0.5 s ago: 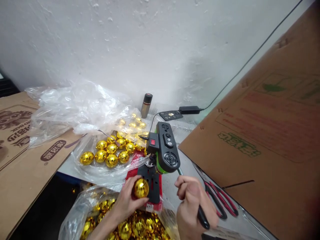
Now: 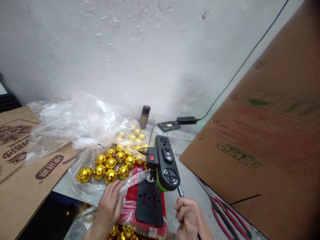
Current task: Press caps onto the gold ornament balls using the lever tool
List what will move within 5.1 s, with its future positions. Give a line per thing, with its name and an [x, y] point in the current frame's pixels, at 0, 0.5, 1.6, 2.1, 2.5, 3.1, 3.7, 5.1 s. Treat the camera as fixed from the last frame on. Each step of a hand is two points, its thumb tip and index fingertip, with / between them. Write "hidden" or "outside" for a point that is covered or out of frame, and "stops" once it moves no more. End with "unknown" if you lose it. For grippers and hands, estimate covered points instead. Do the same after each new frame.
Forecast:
press lever with black grip: [187, 211] [188, 216] [195, 221] [191, 222] [183, 217] [182, 217] [182, 221] [186, 218]
gold faceted ornament ball: [123, 172] [124, 171] [146, 192] [150, 198] [151, 198] [151, 197] [150, 196] hidden
left hand: [120, 195]/[124, 185] [128, 173]/[125, 164] [149, 195]/[143, 183] [152, 204]/[150, 190] [151, 204]/[151, 192] [152, 204]/[152, 191] [151, 201]/[151, 187] [133, 160]/[129, 159]
right hand: [189, 205]/[177, 225] [188, 209]/[178, 227] [189, 204]/[178, 218] [188, 209]/[177, 223] [183, 216]/[171, 227] [183, 218]/[169, 224] [186, 222]/[171, 224] [186, 207]/[173, 223]

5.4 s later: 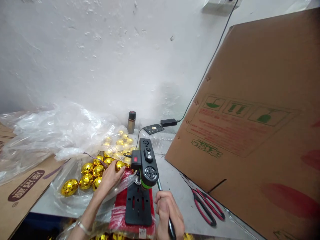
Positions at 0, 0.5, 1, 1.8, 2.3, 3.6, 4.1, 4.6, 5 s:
press lever with black grip: [165, 209] [171, 206] [169, 209] [164, 208] [163, 209] [169, 208] stops
gold faceted ornament ball: [120, 167] [134, 192] [139, 202] [140, 198] [140, 198] [139, 199] hidden hidden hidden
gold faceted ornament ball: [109, 162] [109, 162] [109, 162] [109, 162] [109, 162] [109, 162] [107, 163] [113, 169] [127, 195]
left hand: [124, 167]/[120, 164] [135, 194]/[132, 184] [138, 212]/[137, 194] [140, 207]/[140, 194] [140, 207]/[142, 193] [142, 210]/[140, 193] [107, 174]/[109, 168] [115, 172]/[113, 164] [129, 198]/[128, 183]
right hand: [164, 198]/[155, 212] [165, 191]/[159, 206] [164, 196]/[158, 209] [162, 206]/[153, 219] [162, 208]/[153, 219] [165, 198]/[157, 210] unknown

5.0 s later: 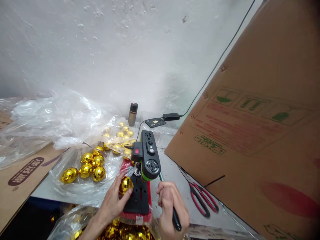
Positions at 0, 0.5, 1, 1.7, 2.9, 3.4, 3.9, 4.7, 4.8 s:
press lever with black grip: [170, 202] [169, 203] [168, 202] [163, 200] hidden hidden [166, 204] [168, 203] [170, 201]
gold faceted ornament ball: [126, 185] [137, 188] [139, 189] [139, 188] [134, 200] hidden hidden hidden hidden
gold faceted ornament ball: [117, 149] [117, 149] [117, 149] [117, 149] [117, 149] [118, 159] [119, 170] [129, 180] [132, 180]
left hand: [128, 187]/[127, 174] [134, 195]/[139, 180] [140, 195]/[141, 183] [140, 196]/[140, 184] [136, 210]/[136, 191] unknown
right hand: [166, 189]/[157, 202] [165, 191]/[156, 203] [166, 192]/[155, 207] [164, 201]/[151, 210] unknown

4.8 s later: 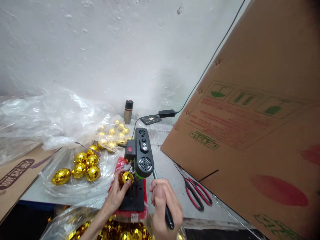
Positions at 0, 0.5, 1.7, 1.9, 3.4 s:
press lever with black grip: [162, 199] [163, 198] [157, 199] [156, 198] [153, 199]
gold faceted ornament ball: [127, 179] [132, 181] [134, 187] stops
left hand: [128, 178]/[126, 171] [134, 187]/[132, 173] [135, 195]/[135, 180] stops
right hand: [158, 187]/[150, 201] [159, 185]/[149, 200] [157, 195]/[146, 208] [156, 197]/[143, 207] [151, 201]/[141, 206]

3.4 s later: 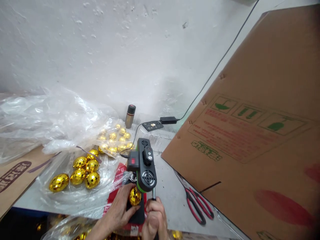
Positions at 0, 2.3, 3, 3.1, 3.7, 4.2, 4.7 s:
press lever with black grip: [155, 213] hidden [169, 214] [169, 213] [168, 216] stops
gold faceted ornament ball: hidden [115, 162] [118, 186] [119, 187] [127, 192] [129, 196] [125, 189]
left hand: [136, 206]/[136, 188] [122, 166]/[118, 157] [116, 180]/[121, 180] [117, 181]/[121, 180] [131, 196]/[128, 183] [133, 203]/[131, 187] [128, 189]/[128, 180]

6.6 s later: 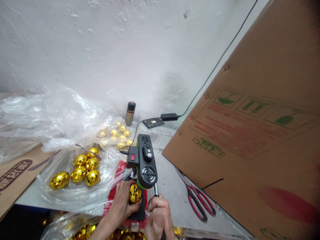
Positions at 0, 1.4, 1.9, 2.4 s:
gold faceted ornament ball: [94, 152] [94, 152] [93, 152] [107, 175]
left hand: [136, 198]/[135, 187] [101, 185]/[107, 177] [99, 153]/[99, 150] [106, 166]/[113, 169]

